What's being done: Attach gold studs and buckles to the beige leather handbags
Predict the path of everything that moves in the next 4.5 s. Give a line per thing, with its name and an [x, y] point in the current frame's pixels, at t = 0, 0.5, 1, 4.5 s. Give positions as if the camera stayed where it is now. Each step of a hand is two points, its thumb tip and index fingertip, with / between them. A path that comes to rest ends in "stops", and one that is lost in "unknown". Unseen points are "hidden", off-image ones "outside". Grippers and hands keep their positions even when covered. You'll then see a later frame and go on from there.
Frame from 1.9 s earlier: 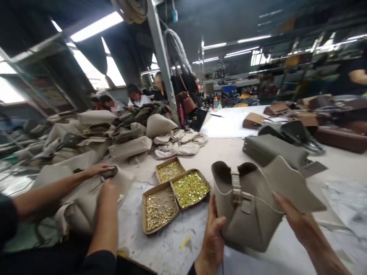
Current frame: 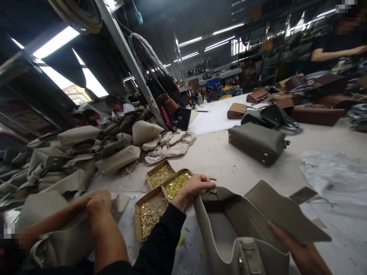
beige leather handbag: [244, 237] [233, 205] hidden [258, 239]
left hand: [218, 186]/[211, 188] [217, 190]/[218, 187] [199, 199]/[199, 198] [225, 181]/[227, 183]

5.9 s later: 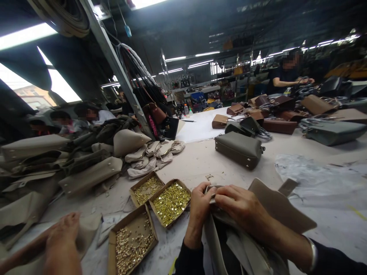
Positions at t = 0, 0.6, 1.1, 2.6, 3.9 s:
beige leather handbag: [244, 241] [239, 237] [240, 238] [246, 255] [237, 230]
beige zippered inner pouch: [244, 243] [241, 237] [239, 235] [239, 231] [232, 225]
left hand: [215, 189]/[215, 189] [216, 198]/[219, 191] [219, 199]/[218, 192] [206, 188]/[209, 186] [213, 197]/[217, 193]
right hand: [221, 201]/[217, 205] [229, 200]/[223, 200] [236, 211]/[225, 210] outside [218, 172]/[217, 175]

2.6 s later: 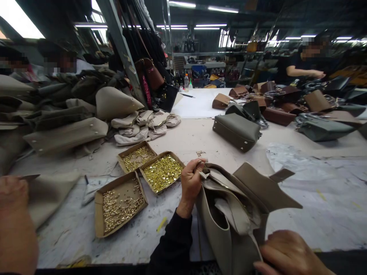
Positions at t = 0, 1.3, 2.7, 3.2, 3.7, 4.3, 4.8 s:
beige leather handbag: [235, 222] [229, 201] [217, 202] [234, 210] [238, 206] [232, 206] [232, 207]
beige zippered inner pouch: [231, 202] [225, 197] hidden [233, 201] [226, 200] [219, 200] [221, 200]
flat gold rivet post: hidden hidden [165, 173] [168, 146] [213, 172] [213, 170] hidden
left hand: [203, 163]/[206, 161] [209, 172]/[214, 168] [217, 184]/[224, 180] [211, 174]/[217, 172] [209, 170]/[210, 170] [213, 173]/[215, 173] [213, 175]/[216, 175]
right hand: [261, 260]/[272, 272] [226, 147]/[222, 150] [170, 175]/[168, 176] [164, 147]/[168, 148] [214, 171]/[215, 170] [214, 170]/[215, 172] [216, 172]/[217, 174]

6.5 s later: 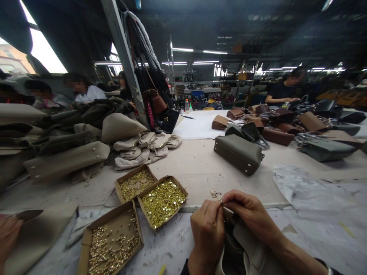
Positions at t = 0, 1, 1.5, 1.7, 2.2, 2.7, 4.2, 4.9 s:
beige leather handbag: [247, 252] [238, 255] [248, 255] [252, 256] [259, 258] [258, 255] [258, 257] [259, 260]
beige zippered inner pouch: [232, 248] [229, 241] [227, 240] [228, 238] [235, 231] [238, 227] [232, 232] [234, 234]
left hand: [216, 207]/[223, 207] [210, 202]/[214, 207] [212, 219]/[217, 210] [211, 213]/[215, 207] [221, 209]/[225, 202] [225, 195]/[221, 201] [227, 207]/[225, 214] [229, 206]/[224, 212]
right hand: [224, 203]/[223, 205] [230, 222]/[224, 231] [232, 219]/[230, 228] [234, 221]/[231, 228] [243, 218]/[238, 222] [240, 212]/[236, 217] [238, 216]/[229, 219] [234, 211]/[236, 212]

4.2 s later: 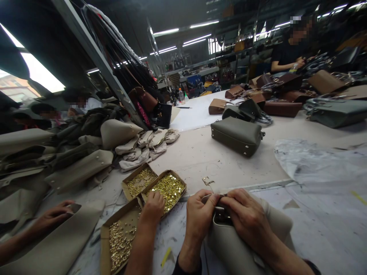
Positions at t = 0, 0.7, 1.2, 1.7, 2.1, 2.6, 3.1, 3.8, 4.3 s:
left hand: [218, 195]/[217, 201] [218, 193]/[216, 199] [218, 193]/[215, 197] [217, 196]/[215, 196] [216, 200]/[216, 195] [217, 201]/[213, 197] [214, 202]/[211, 196] [212, 199]/[212, 195] [211, 201]/[212, 195]
right hand: [227, 202]/[220, 206] [225, 198]/[226, 199] [227, 196]/[226, 197] [228, 195]/[225, 196] [231, 196]/[226, 193] [227, 196]/[222, 194] stops

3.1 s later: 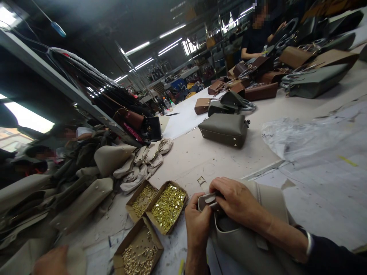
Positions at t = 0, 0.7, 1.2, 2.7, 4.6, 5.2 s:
right hand: [221, 196]/[214, 197] [222, 192]/[215, 195] [221, 194]/[215, 196] [222, 193]/[216, 196] [153, 256]/[156, 260] [154, 255]/[157, 257]

